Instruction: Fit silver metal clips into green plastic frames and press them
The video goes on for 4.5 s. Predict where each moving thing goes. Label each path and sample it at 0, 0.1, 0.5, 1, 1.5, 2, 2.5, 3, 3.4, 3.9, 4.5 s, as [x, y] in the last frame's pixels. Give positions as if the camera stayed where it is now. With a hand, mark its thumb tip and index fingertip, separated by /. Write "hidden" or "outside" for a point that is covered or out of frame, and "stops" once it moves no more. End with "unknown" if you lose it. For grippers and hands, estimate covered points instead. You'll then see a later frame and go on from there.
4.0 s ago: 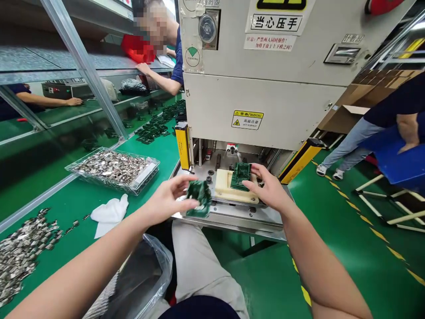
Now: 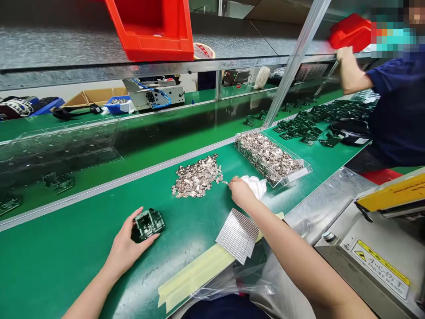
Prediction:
green plastic frame: [148, 224] [150, 221] [212, 205] [221, 212] [225, 219] [228, 224] [232, 232] [250, 251] [250, 220] [248, 218] [252, 225]
silver metal clip: [226, 183] [225, 182] [225, 183] [233, 212] hidden hidden hidden hidden hidden hidden hidden
left hand: [157, 231]/[143, 209] [164, 227]/[150, 213] [226, 215]/[211, 202] [229, 223]/[217, 204] [231, 229]/[222, 210] [227, 226]/[224, 213] [231, 236]/[228, 222] [247, 250]/[244, 232] [251, 224]/[248, 209] [249, 222]/[246, 209] [249, 228]/[250, 215]
right hand: [233, 189]/[228, 193] [234, 190]/[228, 192] [233, 190]/[227, 188] [235, 218]/[234, 221] [231, 221]/[230, 223] [233, 222]/[234, 222] [237, 233]/[240, 234] [264, 251]/[264, 251] [248, 255]/[244, 261] [246, 268]/[247, 283] [259, 231]/[256, 232]

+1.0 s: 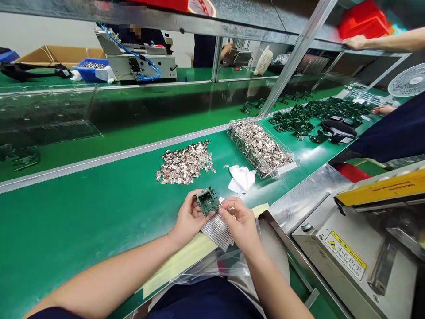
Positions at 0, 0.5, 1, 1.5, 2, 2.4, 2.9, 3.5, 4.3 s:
green plastic frame: [208, 202] [212, 209] [214, 214] [218, 223] [235, 242] [237, 210] [236, 209] [238, 216] [288, 260]
left hand: [215, 214]/[204, 193] [217, 220]/[209, 199] [214, 216]/[211, 203] [217, 226]/[215, 212] [231, 240]/[230, 223] [238, 215]/[236, 200] [236, 213]/[234, 199] [235, 219]/[237, 206] [274, 254]/[281, 238]
right hand: [222, 209]/[221, 211] [218, 211]/[216, 213] [219, 212]/[220, 212] [223, 224]/[226, 225] [248, 243]/[248, 242] [231, 244]/[226, 248] [228, 254]/[227, 267] [246, 222]/[242, 223] [292, 288]/[312, 247]

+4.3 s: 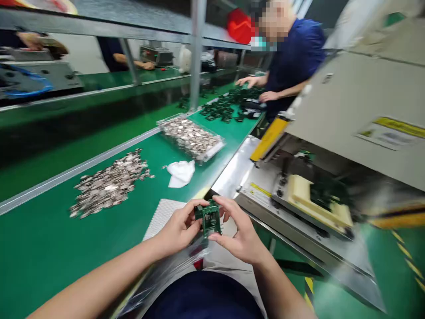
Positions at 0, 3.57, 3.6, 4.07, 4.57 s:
green plastic frame: hidden outside outside [22, 247] [72, 240]
left hand: [203, 220]/[208, 205] outside outside [22, 246]/outside [74, 253]/[43, 222]
right hand: [211, 238]/[217, 200] [193, 214]/[197, 210] [193, 214]/[197, 210] [151, 174]/[153, 173] [188, 192]/[189, 196]

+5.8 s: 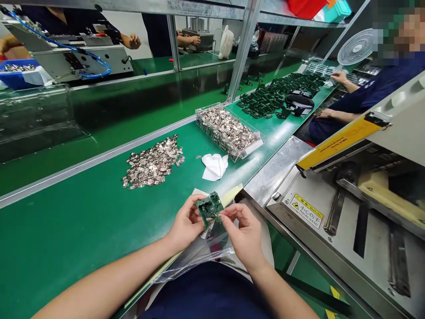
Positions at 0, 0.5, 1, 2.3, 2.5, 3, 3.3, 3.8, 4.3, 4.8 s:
green plastic frame: [210, 208] [213, 211] [212, 213] [212, 222] [213, 219] [205, 202] [205, 202] [204, 202] [207, 209] [212, 213]
left hand: [215, 222]/[206, 201] [211, 220]/[210, 204] [211, 216]/[208, 204] [212, 229]/[210, 212] [209, 222]/[208, 207] [200, 207]/[202, 194] [199, 206]/[201, 193] [202, 208]/[201, 194] [205, 214]/[204, 201] [209, 218]/[208, 205]
right hand: [223, 215]/[225, 214] [218, 213]/[224, 214] [219, 215]/[222, 213] [214, 222]/[219, 225] [227, 222]/[228, 221] [207, 230]/[206, 238] [207, 233]/[206, 244] [218, 223]/[213, 225] [207, 208]/[212, 219] [219, 212]/[221, 217]

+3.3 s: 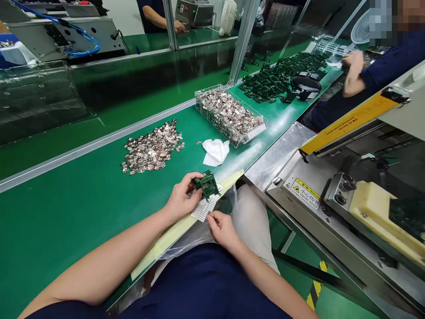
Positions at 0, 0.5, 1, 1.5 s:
green plastic frame: [207, 185] [206, 186] [210, 192] [214, 195]
left hand: [201, 190]/[202, 177] [205, 191]/[202, 177] [208, 196]/[206, 184] [211, 200]/[210, 188]
right hand: [209, 215]/[208, 225] [220, 205]/[215, 207] [209, 190]/[214, 201] [221, 194]/[223, 200]

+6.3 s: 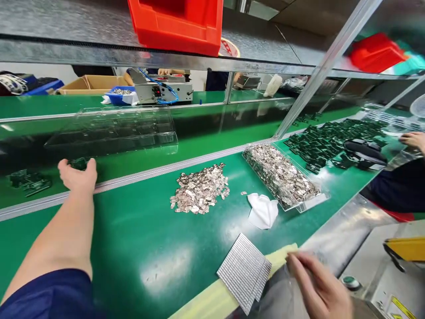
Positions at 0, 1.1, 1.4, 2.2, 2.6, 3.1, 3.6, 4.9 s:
green plastic frame: [79, 165] [141, 239] [183, 250] [260, 265] [263, 269] [261, 271] [265, 284] [254, 253]
silver metal clip: hidden hidden [269, 250] [277, 277] hidden hidden hidden hidden
left hand: [96, 162]/[66, 161] [151, 249]/[138, 218] [196, 266]/[179, 239] [276, 289]/[256, 248] [267, 282]/[259, 252] [260, 272]/[255, 252] [267, 285]/[261, 264] [254, 256]/[250, 238]

